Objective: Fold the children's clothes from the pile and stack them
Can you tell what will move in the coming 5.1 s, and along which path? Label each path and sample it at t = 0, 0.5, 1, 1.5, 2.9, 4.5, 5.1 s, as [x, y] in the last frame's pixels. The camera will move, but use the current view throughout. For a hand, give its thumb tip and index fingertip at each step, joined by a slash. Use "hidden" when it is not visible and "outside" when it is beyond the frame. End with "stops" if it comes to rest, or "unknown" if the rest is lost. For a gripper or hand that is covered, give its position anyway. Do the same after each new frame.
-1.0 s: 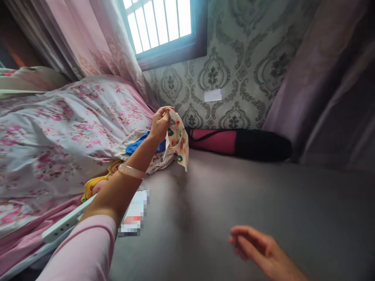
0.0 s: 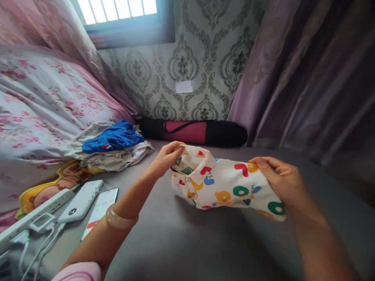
white child's shirt with colorful letters: [226, 183] [220, 198] [216, 194] [235, 193] [236, 188] [224, 145] [227, 138]
left hand: [186, 148]/[187, 149] [199, 161]/[198, 163] [200, 159]/[201, 164] [211, 178]/[219, 171] [217, 156]/[216, 158] [209, 107]/[206, 107] [211, 99]/[205, 103]
right hand: [255, 161]/[250, 164] [238, 186]/[233, 183] [226, 171]/[223, 177] [255, 173]/[254, 180] [270, 164]/[266, 164] unknown

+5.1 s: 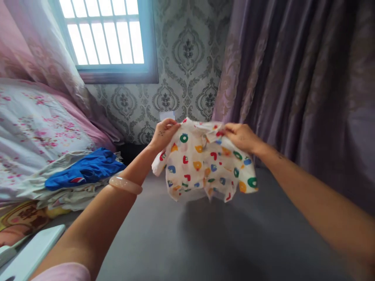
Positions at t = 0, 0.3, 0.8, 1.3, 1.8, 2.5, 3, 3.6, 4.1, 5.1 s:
white child's shirt with colorful letters: [202, 162] [207, 176] [205, 162] [215, 205] [195, 247] [194, 256] [194, 243] stops
left hand: [186, 132]/[182, 134] [185, 133]/[182, 135] [175, 126]/[173, 127] [155, 129]/[155, 124] [170, 165]/[167, 169] [179, 190]/[177, 192] [177, 186]/[175, 187] [154, 193]/[150, 196] [151, 192]/[151, 192] [186, 192]/[184, 185]
right hand: [219, 132]/[219, 137] [220, 131]/[220, 136] [225, 126]/[223, 127] [262, 132]/[250, 129] [219, 168]/[221, 176] [208, 192]/[208, 193] [205, 186]/[207, 186] [233, 198]/[234, 199] [237, 195]/[237, 196] [199, 190]/[202, 184]

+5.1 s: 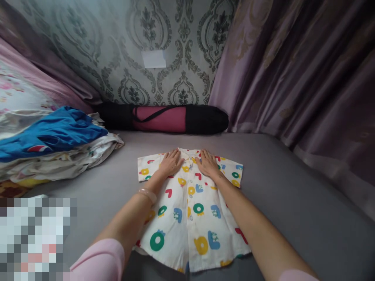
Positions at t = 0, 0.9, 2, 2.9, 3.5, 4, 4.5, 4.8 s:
left hand: [183, 159]/[181, 152] [134, 251]/[132, 220] [120, 249]/[126, 248] [180, 257]/[186, 219] [160, 261]/[168, 243] [130, 228]/[131, 229] [127, 230]/[127, 234] [125, 235]/[128, 225]
right hand: [197, 157]/[201, 151] [243, 234]/[243, 221] [245, 237]/[241, 235] [202, 257]/[192, 224] outside [141, 182]/[143, 177] [148, 165]/[146, 166] [159, 163]/[155, 161]

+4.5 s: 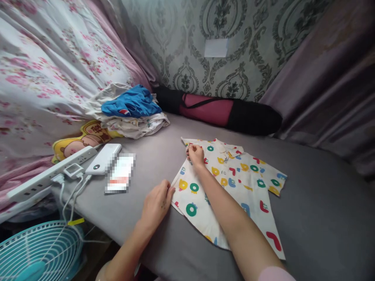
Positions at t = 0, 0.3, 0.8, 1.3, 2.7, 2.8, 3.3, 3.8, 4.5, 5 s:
white child's shirt with colorful letters: [227, 190] [224, 190] [224, 192] [228, 192] [228, 192] [228, 192] [218, 192] [213, 187] [217, 190] [215, 189]
left hand: [172, 188]/[170, 191] [171, 191]/[171, 186] [172, 192]/[172, 191] [188, 187]/[184, 185] [217, 242]/[224, 206] [226, 227]/[228, 207] [282, 185]/[278, 184] [288, 182]/[282, 178] [268, 154]/[261, 153] unknown
right hand: [189, 146]/[187, 147] [200, 147]/[196, 145] [190, 189]/[189, 173] unknown

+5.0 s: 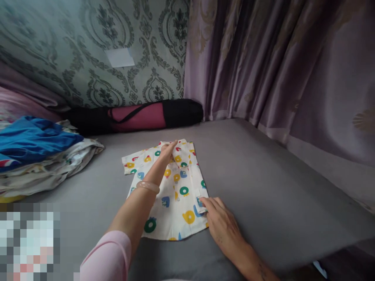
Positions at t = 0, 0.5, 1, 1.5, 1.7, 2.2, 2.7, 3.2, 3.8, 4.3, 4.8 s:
right hand: [212, 213]/[199, 201] [207, 217]/[201, 223] [186, 159]/[186, 151] [179, 151]/[187, 143] [179, 150]/[186, 142] [171, 155]/[173, 147] [180, 149]/[179, 144] [188, 188]/[186, 172] [196, 238]/[188, 209] [180, 169]/[177, 170] [177, 147]/[184, 141]

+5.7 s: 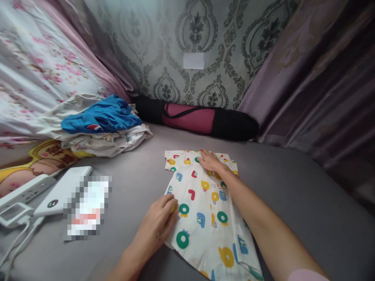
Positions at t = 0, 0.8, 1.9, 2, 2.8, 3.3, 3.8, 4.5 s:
white child's shirt with colorful letters: [205, 209] [203, 205] [221, 214] [221, 214] [220, 212] stops
left hand: [176, 212]/[180, 204] [165, 202]/[164, 201] [197, 234]/[203, 232] [198, 233]/[203, 235] [207, 260]/[206, 217] [194, 251]/[199, 222] [199, 252]/[205, 224] [200, 260]/[208, 230]
right hand: [198, 158]/[200, 151] [167, 160]/[171, 156] [217, 169]/[217, 166] [217, 170]/[218, 166] [193, 160]/[196, 152] [199, 156]/[200, 148] [206, 161]/[208, 154] [200, 160]/[200, 151]

